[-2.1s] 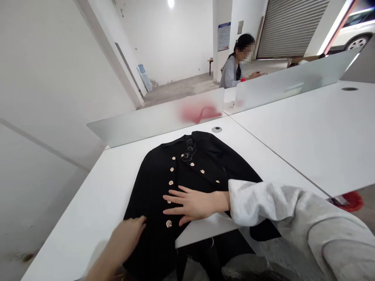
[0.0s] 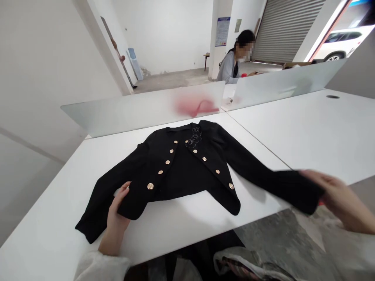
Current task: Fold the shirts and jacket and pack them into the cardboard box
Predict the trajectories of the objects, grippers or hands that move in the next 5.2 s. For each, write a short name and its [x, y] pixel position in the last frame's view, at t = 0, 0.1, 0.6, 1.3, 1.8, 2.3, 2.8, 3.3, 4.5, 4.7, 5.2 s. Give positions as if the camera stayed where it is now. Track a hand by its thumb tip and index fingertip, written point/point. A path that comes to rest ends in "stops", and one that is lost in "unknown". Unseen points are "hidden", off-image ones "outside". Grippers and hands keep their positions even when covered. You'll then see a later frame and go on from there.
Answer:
black jacket with gold buttons: [183, 165] [184, 165] [182, 168] [179, 170] [179, 170] [189, 169] [197, 162] [200, 166] [184, 174] [177, 174] [178, 174]
left hand: [129, 188]/[130, 183] [128, 188]/[127, 184] [152, 196]/[143, 207] [99, 195]/[103, 201] [142, 197]/[144, 192] [185, 160]/[181, 161] [185, 118]/[178, 120] [197, 141]/[192, 132] unknown
right hand: [302, 176]/[299, 180] [345, 162]/[347, 153] [222, 196]/[222, 182] [240, 184]/[242, 180] [234, 181]/[238, 174] [249, 181]/[243, 173] [249, 193]/[234, 186] [253, 201]/[238, 184] [199, 152]/[191, 149] [172, 144]/[174, 145] [172, 138]/[174, 135]

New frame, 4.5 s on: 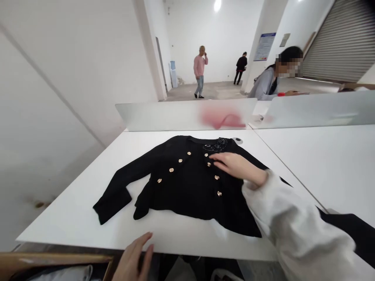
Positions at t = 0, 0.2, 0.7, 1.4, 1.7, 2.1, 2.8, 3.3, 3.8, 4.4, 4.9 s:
black jacket with gold buttons: [196, 181] [189, 179] [190, 180] [197, 177] [203, 176] [202, 176] [199, 176] [198, 176] [199, 178] [210, 191] [206, 189]
right hand: [215, 164]/[208, 159] [190, 150]/[192, 151] [191, 144]/[194, 142] [197, 146]/[198, 137] [199, 144]/[198, 137] [196, 147]/[196, 136] [195, 146]/[194, 136] [191, 152]/[188, 149] [192, 154]/[189, 150] [220, 163]/[213, 157] outside

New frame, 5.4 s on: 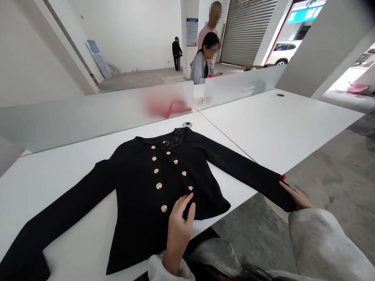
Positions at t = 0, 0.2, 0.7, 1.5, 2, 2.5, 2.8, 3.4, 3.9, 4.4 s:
black jacket with gold buttons: [170, 184] [169, 181] [167, 181] [173, 181] [175, 181] [173, 180] [166, 175] [165, 175] [166, 176] [163, 176]
left hand: [192, 204]/[193, 194] [185, 202]/[183, 194] [176, 207]/[175, 201] [176, 209]/[179, 206] [177, 208]/[179, 206] [177, 207]/[178, 200] [174, 209]/[175, 198] [176, 213]/[183, 209] [179, 214]/[186, 214] [173, 215]/[180, 216]
right hand: [278, 180]/[273, 181] [291, 169]/[291, 168] unknown

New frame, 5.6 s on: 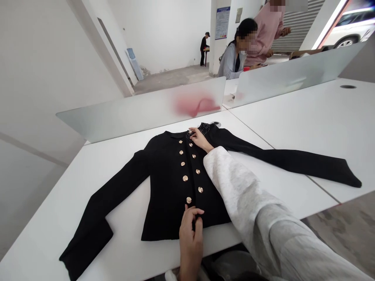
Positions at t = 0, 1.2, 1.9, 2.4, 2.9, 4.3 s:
left hand: [198, 217]/[204, 215] [210, 217]/[209, 201] [206, 214]/[208, 206] [208, 222]/[208, 206] [235, 148]/[236, 150] [249, 147]/[244, 142]
right hand: [193, 138]/[188, 129] [185, 148]/[183, 142] [193, 179]/[187, 166] [231, 147]/[224, 143] [333, 161]/[340, 159] unknown

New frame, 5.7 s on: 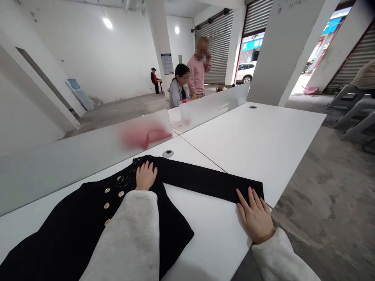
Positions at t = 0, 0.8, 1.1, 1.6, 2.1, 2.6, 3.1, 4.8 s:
black jacket with gold buttons: [114, 222] [121, 235] [121, 236] [122, 238] [130, 229] [129, 226] hidden [112, 246]
left hand: [155, 167]/[152, 162] outside unknown
right hand: [239, 203]/[237, 189] [204, 190]/[197, 180] [92, 264]/[88, 253] [100, 273]/[93, 260] [99, 274]/[93, 260] [101, 272]/[92, 262] outside [145, 212]/[140, 219]

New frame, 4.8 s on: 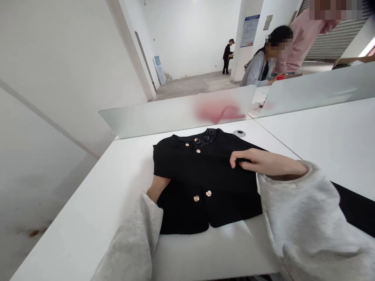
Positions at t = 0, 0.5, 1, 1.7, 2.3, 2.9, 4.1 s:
right hand: [241, 166]/[234, 169] [255, 169]/[250, 173] [225, 171]/[220, 166] [199, 177]/[194, 170] [198, 177]/[194, 170] [197, 174]/[192, 168] [201, 171]/[193, 167]

